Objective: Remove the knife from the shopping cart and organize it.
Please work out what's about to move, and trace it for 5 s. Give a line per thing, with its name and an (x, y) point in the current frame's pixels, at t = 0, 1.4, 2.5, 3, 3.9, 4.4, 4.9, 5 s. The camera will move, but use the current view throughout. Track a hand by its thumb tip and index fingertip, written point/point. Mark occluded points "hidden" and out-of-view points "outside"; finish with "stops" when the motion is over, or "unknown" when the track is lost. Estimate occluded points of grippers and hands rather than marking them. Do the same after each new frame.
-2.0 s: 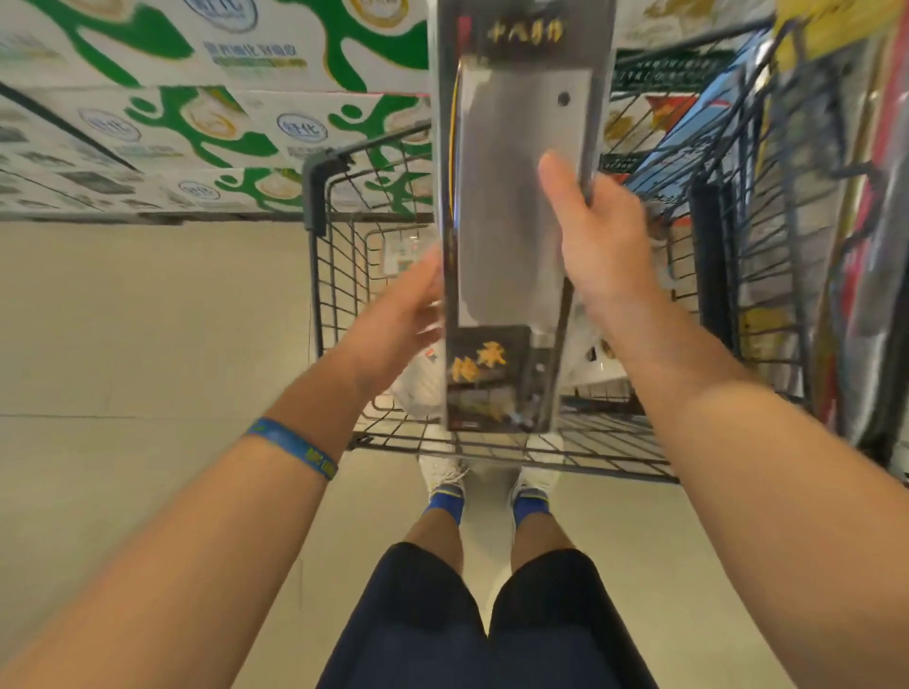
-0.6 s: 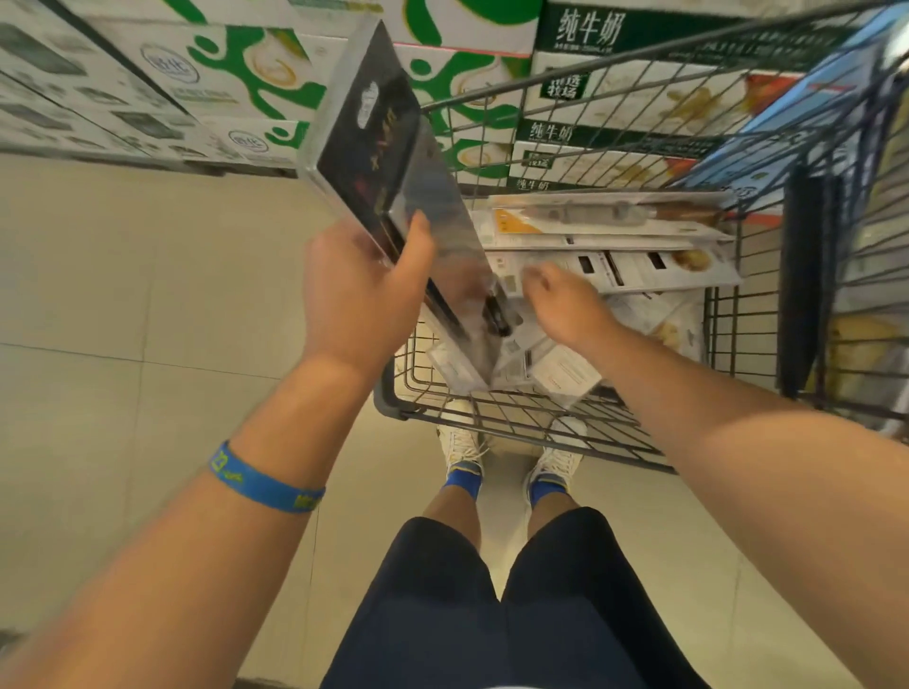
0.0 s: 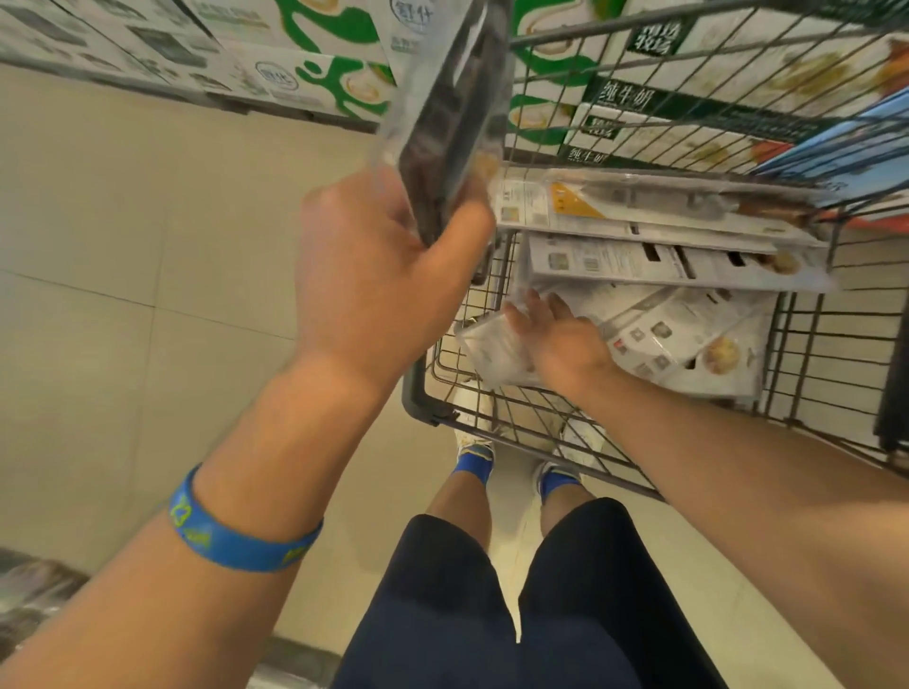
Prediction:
black-handled cleaver in black pack with gold characters: (452, 135) (397, 294) (454, 301) stops
wood-handled knife in white and yellow pack: (547, 324) outside (666, 297) (681, 194) (671, 206) stops
wood-handled knife in white and yellow pack: (668, 334) (668, 334) (668, 334) (668, 334) (700, 330) (822, 202) (744, 286) (758, 244)
left hand: (463, 183)/(427, 257) (527, 400)/(532, 301) (553, 373)/(521, 408) (546, 378)/(513, 403) stops
right hand: (538, 363)/(514, 302) (862, 354)/(843, 351) (810, 273)/(763, 294) (724, 213)/(716, 224) (593, 373)/(578, 314) (778, 149)/(741, 167) (792, 286)/(779, 291) (780, 278)/(780, 289)

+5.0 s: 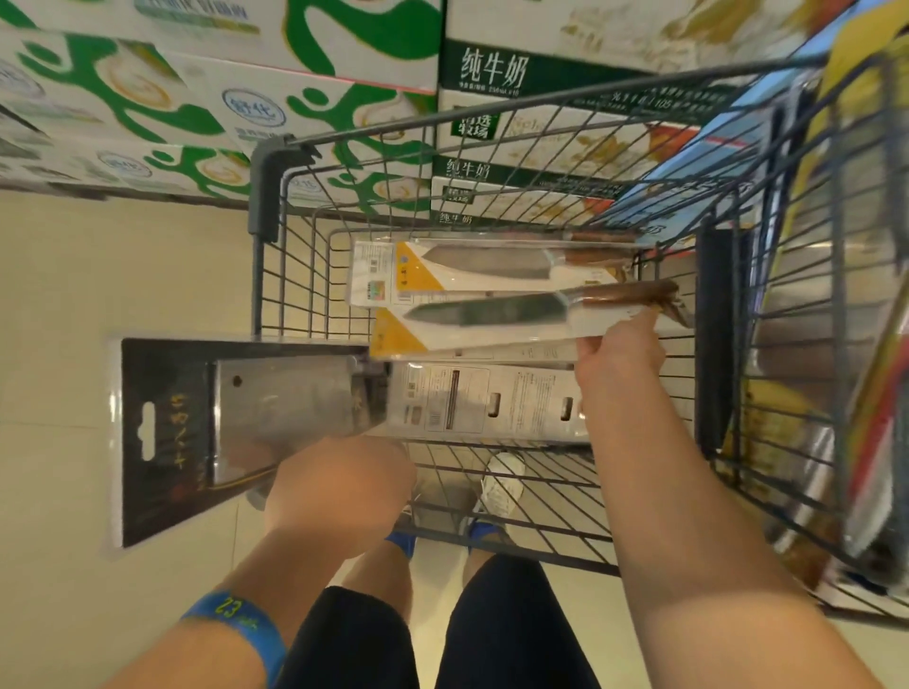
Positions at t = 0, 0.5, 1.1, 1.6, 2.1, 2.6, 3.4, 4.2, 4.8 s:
wood-handled knife in white and yellow pack: (525, 318) (499, 263) (494, 271) stops
steel-handled cleaver in black pack with gold seal: (490, 401) (490, 401) (490, 401) (482, 412) (524, 403) hidden hidden hidden outside
left hand: (402, 450)/(376, 486) (401, 451)/(376, 484) (400, 449)/(370, 489) (408, 445)/(374, 490) (411, 438)/(378, 472) (489, 395)/(423, 242) unknown
right hand: (604, 320)/(611, 328) (504, 299)/(501, 310) (402, 409)/(393, 390) (400, 412)/(391, 387) (484, 417)/(488, 386) (710, 348)/(662, 257) unknown

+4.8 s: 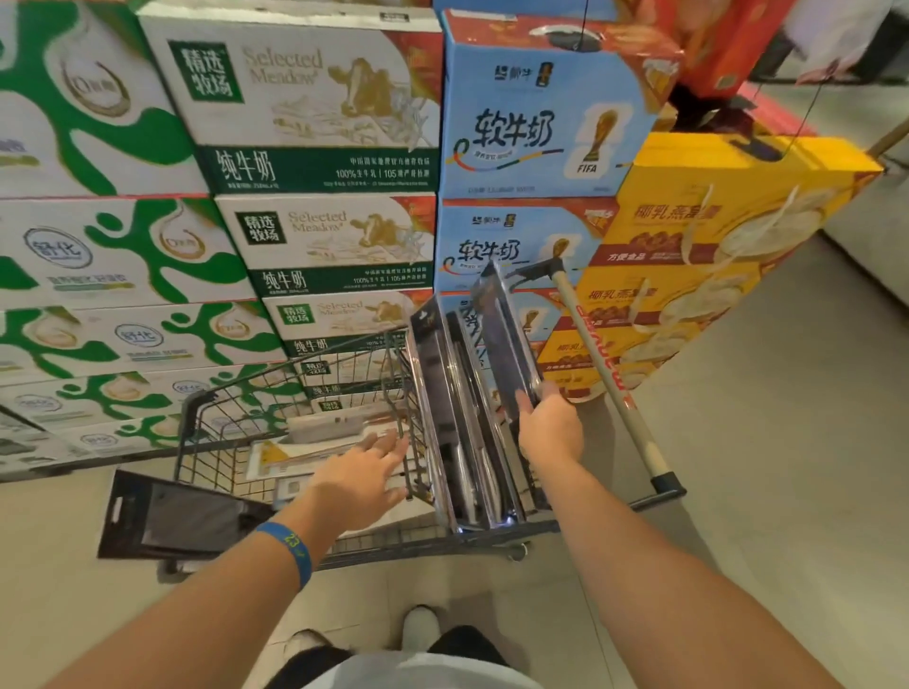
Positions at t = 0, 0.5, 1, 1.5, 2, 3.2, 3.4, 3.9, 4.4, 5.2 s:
steel-handled cleaver in black pack with gold seal: (508, 355) (501, 403) (523, 411) stops
steel-handled cleaver in black pack with gold seal: (350, 513) (350, 513) (350, 513) (350, 513) (366, 515) (341, 509) (330, 505) (331, 445) (316, 410) (219, 327)
left hand: (405, 483)/(406, 429) (339, 533)/(330, 490) (288, 527)/(275, 558) (274, 540)/(246, 579) (276, 545)/(246, 580) (272, 543)/(246, 580) (275, 542)/(246, 579) (279, 542)/(249, 579) (252, 502)/(258, 562) (175, 317)/(210, 331)
right hand: (527, 394)/(537, 395) (506, 405)/(506, 400) (307, 518)/(317, 533) (333, 551)/(338, 535) (360, 539)/(357, 507) (331, 527)/(339, 523) (337, 505)/(340, 511) (350, 469)/(343, 459) (325, 447)/(327, 433) (273, 407)/(260, 417)

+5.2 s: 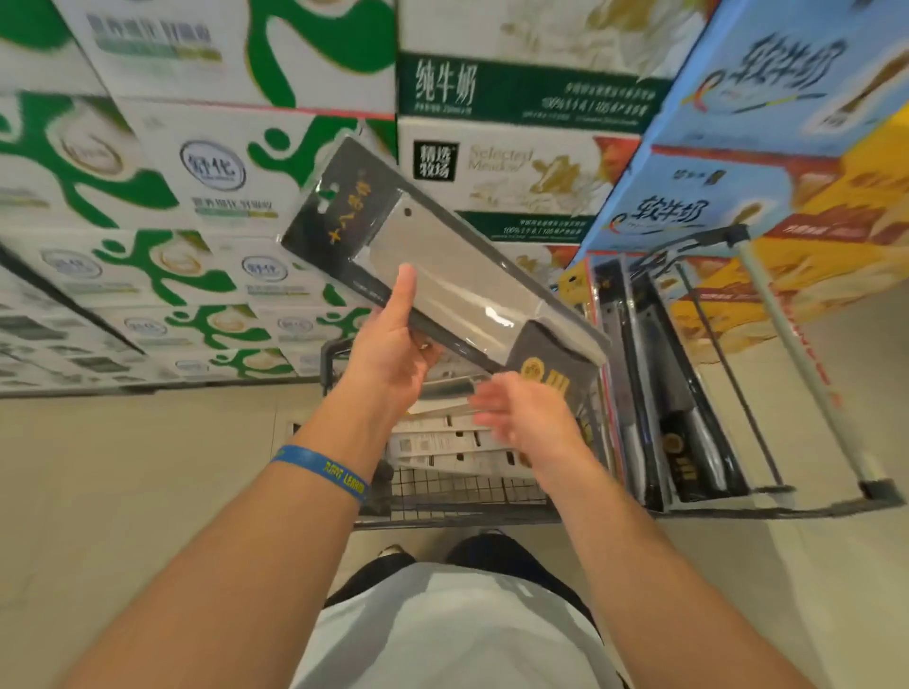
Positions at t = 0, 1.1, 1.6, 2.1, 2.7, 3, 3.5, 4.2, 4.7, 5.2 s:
steel-handled cleaver in black pack with gold seal: (447, 284) (666, 387) (675, 388) (675, 388) (675, 388) (675, 388) (675, 388) (675, 388) (675, 388) hidden
steel-handled cleaver in black pack with gold seal: (454, 463) (454, 463) (454, 463) (469, 458) (468, 434) (462, 434) (458, 412) (502, 296) (479, 306) (568, 329)
black-handled cleaver in black pack with gold characters: (447, 443) (447, 443) (447, 443) (447, 443) (443, 425) (450, 425) hidden hidden (314, 282) (497, 236)
left hand: (412, 270)/(422, 285) (600, 438)/(591, 437) (442, 485)/(439, 503) (427, 476)/(414, 514) (426, 481)/(419, 510) (427, 481)/(420, 509) (426, 488)/(418, 507) (450, 379)/(481, 396) (480, 306)/(476, 311) (537, 254)/(510, 275)
right hand: (493, 377)/(476, 386) (668, 428)/(665, 429) (481, 448)/(486, 465) (455, 485)/(453, 451) (461, 439)/(452, 422) (454, 436)/(453, 422) (464, 425)/(469, 417) (507, 311)/(495, 314) (535, 354)/(507, 393) (584, 367)/(581, 335)

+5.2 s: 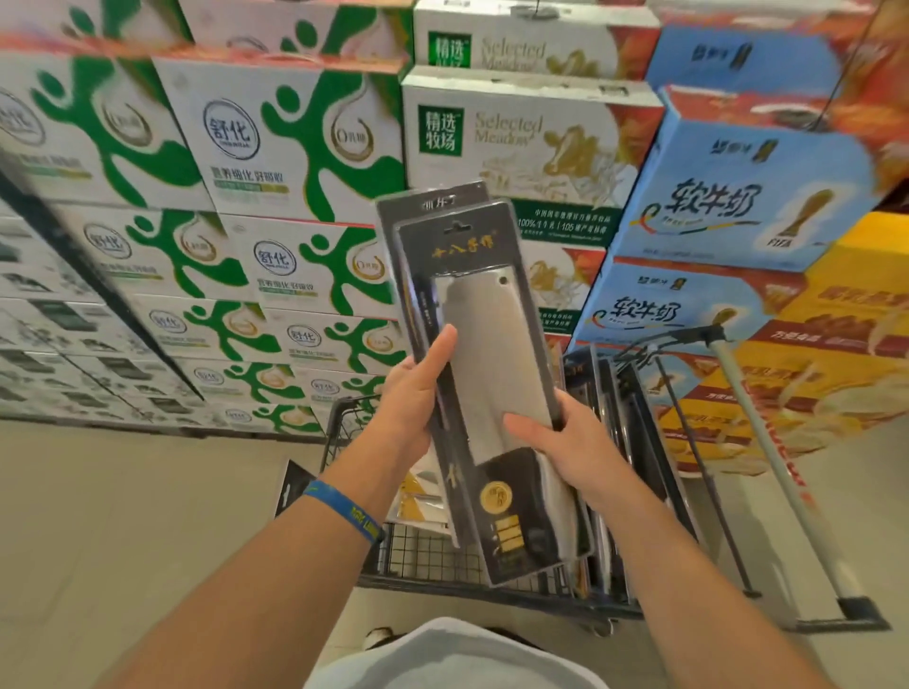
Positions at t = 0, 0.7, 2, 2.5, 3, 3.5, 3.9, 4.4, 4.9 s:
black-handled cleaver in black pack with gold characters: (294, 486) (294, 486) (294, 486) (294, 486) (294, 486) (294, 486) (294, 486) (294, 486) (327, 448)
steel-handled cleaver in black pack with gold seal: (490, 391) (619, 413) (671, 451) (653, 462) (613, 460) stops
black-handled cleaver in black pack with gold characters: (419, 313) (435, 389) (489, 425) (494, 430) (590, 427) (574, 383) (421, 386) (358, 504) (344, 497)
left hand: (457, 328)/(459, 347) (431, 362)/(408, 375) (482, 409)/(477, 420) (492, 417)/(485, 427) (596, 406)/(570, 425) (546, 377)/(551, 389) (339, 338)/(333, 327) (341, 524)/(335, 530) (336, 451)/(313, 462)
right hand: (501, 424)/(507, 399) (616, 414)/(624, 407) (680, 441)/(703, 438) (659, 471)/(671, 472) (685, 391)/(664, 408) (601, 362)/(591, 365) (430, 378)/(433, 392) (374, 463)/(391, 467) (336, 484)/(332, 479)

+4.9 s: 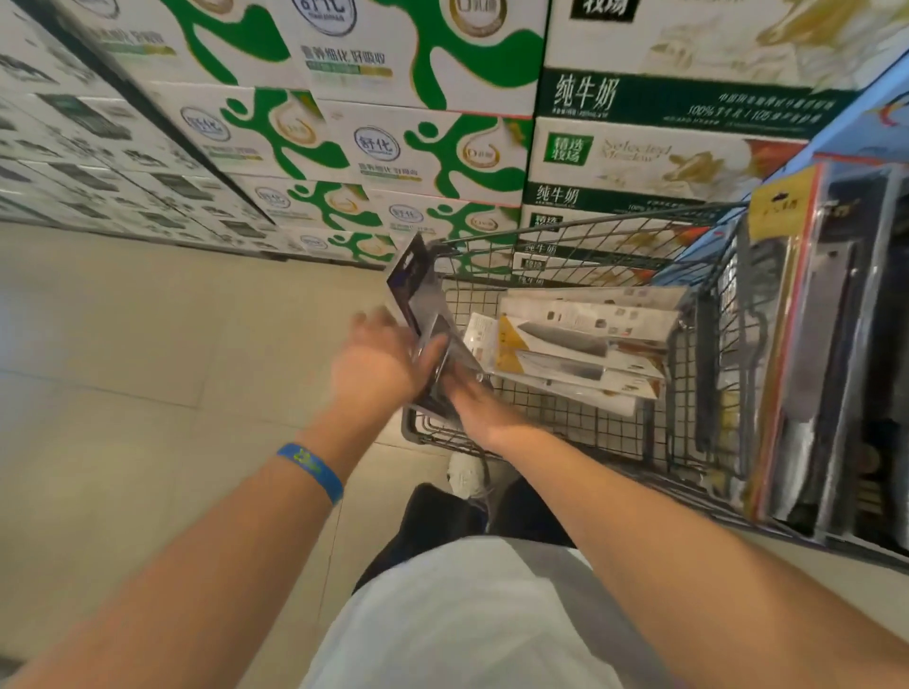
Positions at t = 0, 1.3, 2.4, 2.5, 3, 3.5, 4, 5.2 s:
black-handled cleaver in black pack with gold characters: (422, 305) (382, 393) (382, 393) (382, 393) (382, 393) (382, 393) (382, 393) hidden
wood-handled knife in white and yellow pack: (568, 376) (568, 376) (568, 376) (568, 376) (568, 376) (561, 343) (578, 349) (578, 349)
wood-handled knife in white and yellow pack: (575, 345) (575, 345) (562, 323) (568, 322) (568, 322) (568, 322) (568, 322) hidden
black-handled cleaver in black pack with gold characters: (447, 369) (424, 389) (434, 394) stops
dark-handled cleaver in black pack with white back: (547, 384) (547, 384) (534, 358) (533, 358) (548, 363) (524, 370) (540, 376) (526, 131)
left hand: (439, 322)/(410, 331) (519, 343)/(509, 343) (521, 372)/(524, 373) (521, 372)/(524, 373) (529, 373)/(533, 373) (525, 357)/(536, 369) (506, 397)/(514, 403) (493, 82)/(511, 130)
right hand: (442, 364)/(434, 353) (454, 416)/(461, 424) (560, 349)/(579, 349) (561, 358)/(576, 364) (581, 394)/(577, 357) (580, 346)/(568, 350) (543, 391)/(549, 388) (563, 266)/(526, 294)

